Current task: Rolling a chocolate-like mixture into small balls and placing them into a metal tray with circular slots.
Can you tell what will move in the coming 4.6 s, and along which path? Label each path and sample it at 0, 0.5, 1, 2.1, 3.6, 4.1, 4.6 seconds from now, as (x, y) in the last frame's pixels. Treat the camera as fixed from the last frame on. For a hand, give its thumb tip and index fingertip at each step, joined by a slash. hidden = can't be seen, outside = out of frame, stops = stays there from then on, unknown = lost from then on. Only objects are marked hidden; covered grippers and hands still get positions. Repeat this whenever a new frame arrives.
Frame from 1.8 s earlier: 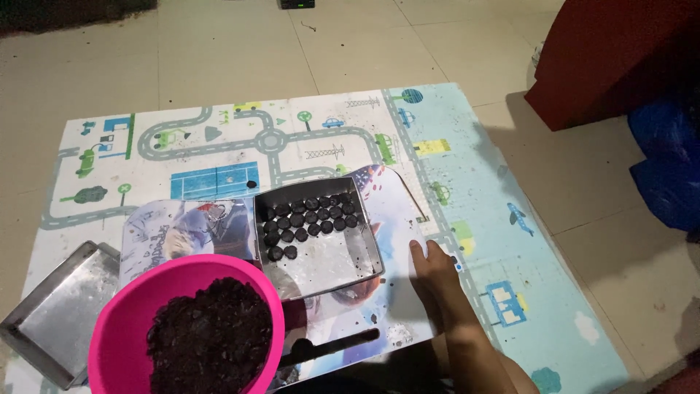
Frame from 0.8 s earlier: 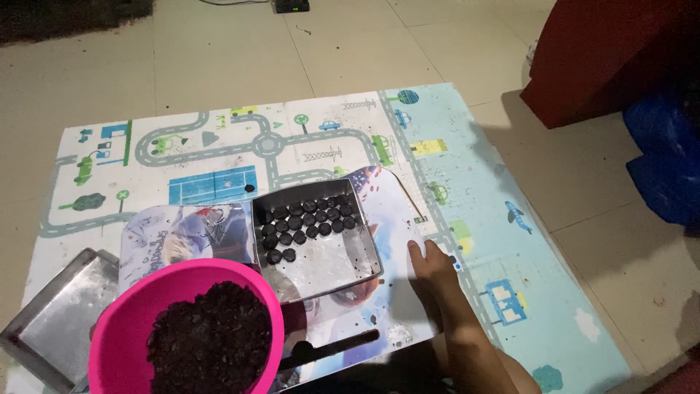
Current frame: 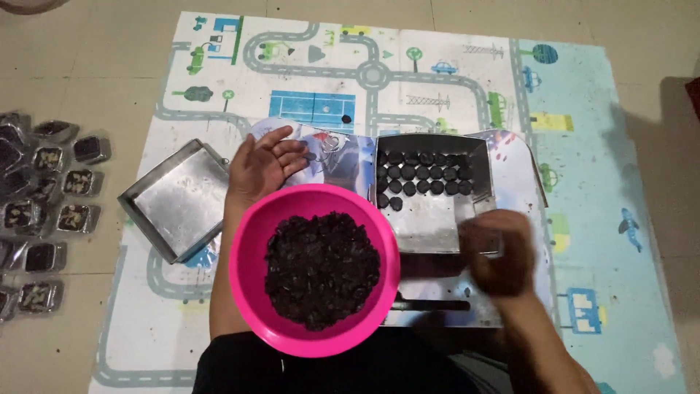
left hand: (243, 132)/(288, 127) (270, 132)/(292, 128) (274, 130)/(297, 127) stops
right hand: (463, 236)/(476, 224) (322, 242)/(307, 217) (332, 242)/(332, 228) (341, 275)/(330, 266) (324, 283)/(315, 272) (332, 278)/(327, 271) (329, 280)/(326, 279)

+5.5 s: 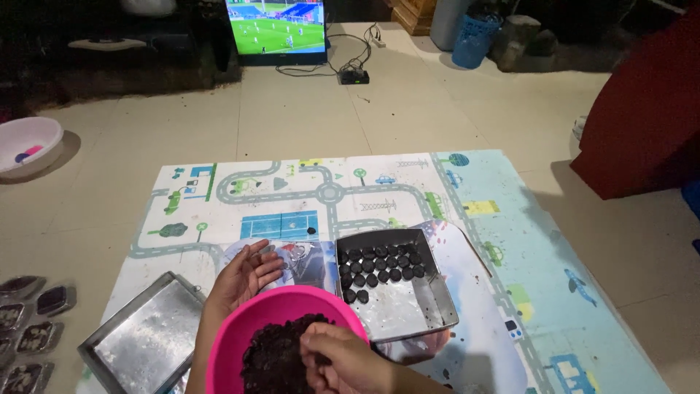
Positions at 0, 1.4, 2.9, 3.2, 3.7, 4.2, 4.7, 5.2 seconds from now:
small lump of dark chocolate mixture: (322, 359) hidden (324, 357) (319, 361) (311, 369) (311, 379) (310, 388) outside
right hand: (305, 345)/(307, 351) (306, 383)/(302, 381) (302, 364)/(301, 356) (310, 364)/(320, 377) (304, 382)/(290, 363) (306, 381)/outside (301, 388)/(277, 373) outside

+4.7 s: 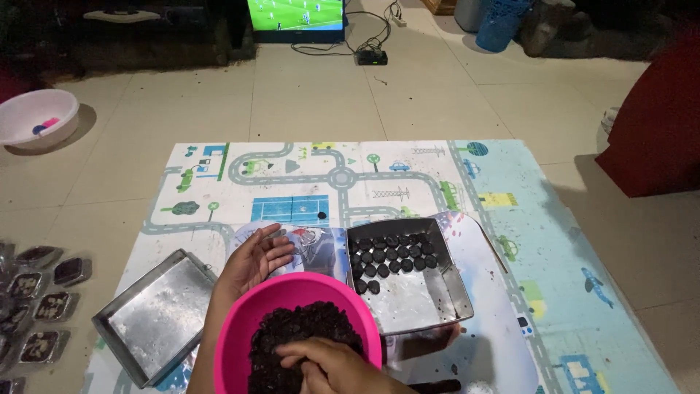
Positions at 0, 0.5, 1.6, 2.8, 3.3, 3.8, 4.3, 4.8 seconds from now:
small lump of dark chocolate mixture: (319, 371) (318, 381) (313, 364) hidden hidden hidden hidden (321, 392)
right hand: (310, 370)/(286, 354) (302, 390)/(301, 388) (313, 388)/(304, 362) outside outside/(283, 375) outside outside outside

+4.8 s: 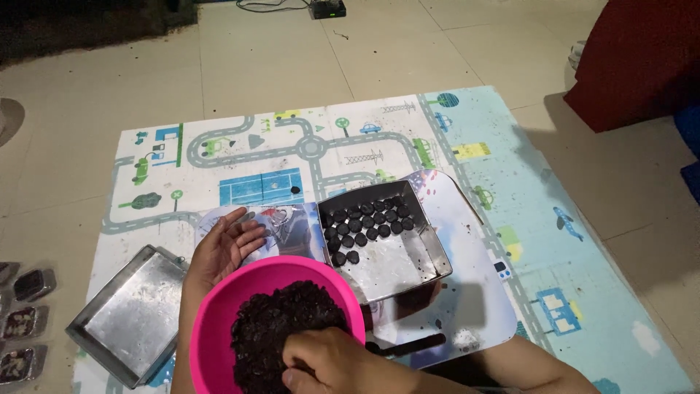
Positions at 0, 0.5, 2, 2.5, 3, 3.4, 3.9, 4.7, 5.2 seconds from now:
small lump of dark chocolate mixture: (303, 369) hidden hidden hidden hidden hidden (386, 199) stops
left hand: (222, 218)/(245, 210) (222, 219)/(243, 211) (379, 196)/(384, 201) (378, 189)/(382, 201) (377, 192)/(385, 213) (375, 194)/(384, 212) (378, 194)/(386, 218) (375, 198)/(377, 202) (378, 203)/(382, 205)
right hand: (291, 378)/(297, 372) (347, 293)/(347, 300) (380, 195)/(372, 170) (385, 197)/(373, 171) (383, 201)/(379, 184) (383, 204)/(372, 180) (379, 208)/(381, 195) (384, 201)/(374, 180) (384, 203)/(376, 184)

